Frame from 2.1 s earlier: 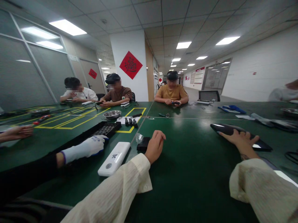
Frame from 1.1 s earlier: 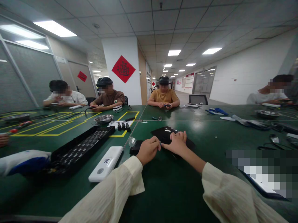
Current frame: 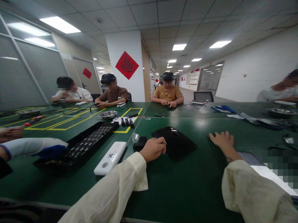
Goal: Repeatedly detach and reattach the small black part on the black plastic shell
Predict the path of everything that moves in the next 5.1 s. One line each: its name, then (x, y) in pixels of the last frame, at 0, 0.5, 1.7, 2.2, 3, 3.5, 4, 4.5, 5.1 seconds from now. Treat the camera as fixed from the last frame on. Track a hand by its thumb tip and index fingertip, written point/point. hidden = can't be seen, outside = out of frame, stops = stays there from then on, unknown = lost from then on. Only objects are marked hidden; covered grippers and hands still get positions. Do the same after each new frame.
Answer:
glossy black plastic shell: (175, 142) (175, 142) (175, 142) (175, 142) (175, 142) (175, 142) (175, 142) (175, 142) (173, 136)
small black plastic part: (140, 144) (140, 144) (151, 132) (175, 127) (175, 130) (175, 130) (175, 130) (175, 130) (177, 127)
left hand: (160, 149)/(164, 153) (162, 148)/(166, 151) (168, 153)/(171, 152) (176, 160)/(179, 162) (166, 143)/(168, 145) (166, 139)/(168, 143) (163, 135)/(167, 139) (161, 135)/(162, 138) (150, 130)/(152, 133)
right hand: (210, 134)/(216, 135) (197, 129)/(194, 125) (155, 130)/(152, 129) (178, 122)/(176, 125) (191, 133)/(189, 132) (185, 123)/(181, 119) (166, 137)/(168, 127) (174, 130)/(178, 118) (180, 124)/(178, 121)

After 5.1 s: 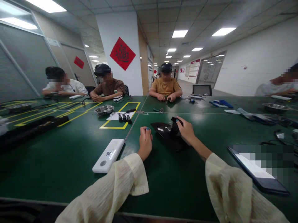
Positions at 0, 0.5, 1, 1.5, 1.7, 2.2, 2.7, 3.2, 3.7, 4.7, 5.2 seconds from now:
glossy black plastic shell: (171, 136) (168, 135) (165, 133) (167, 138) stops
small black plastic part: (176, 125) hidden hidden hidden hidden (175, 132) (176, 133) (176, 133) (176, 135) (177, 133) (177, 133)
left hand: (148, 129)/(149, 132) (159, 131)/(159, 134) (156, 133)/(158, 137) (159, 137)/(160, 138) stops

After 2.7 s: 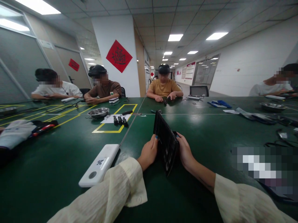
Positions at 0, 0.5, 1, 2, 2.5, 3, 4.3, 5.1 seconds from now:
left hand: (156, 138)/(159, 139) (158, 139)/(159, 142) (157, 138)/(160, 143) (157, 140)/(160, 142) (158, 140)/(159, 141) (157, 139)/(158, 141) (158, 142)/(160, 146) (158, 141)/(159, 142)

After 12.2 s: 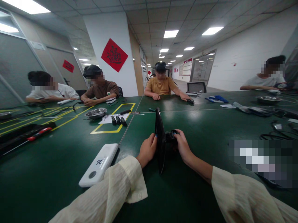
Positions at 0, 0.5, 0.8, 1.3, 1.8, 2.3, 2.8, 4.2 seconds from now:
left hand: (156, 138)/(159, 141) (156, 137)/(159, 142) (157, 137)/(160, 143) (157, 138)/(159, 140) (149, 129)/(154, 142) (148, 135)/(147, 135) (149, 134)/(147, 132) (150, 132)/(150, 131)

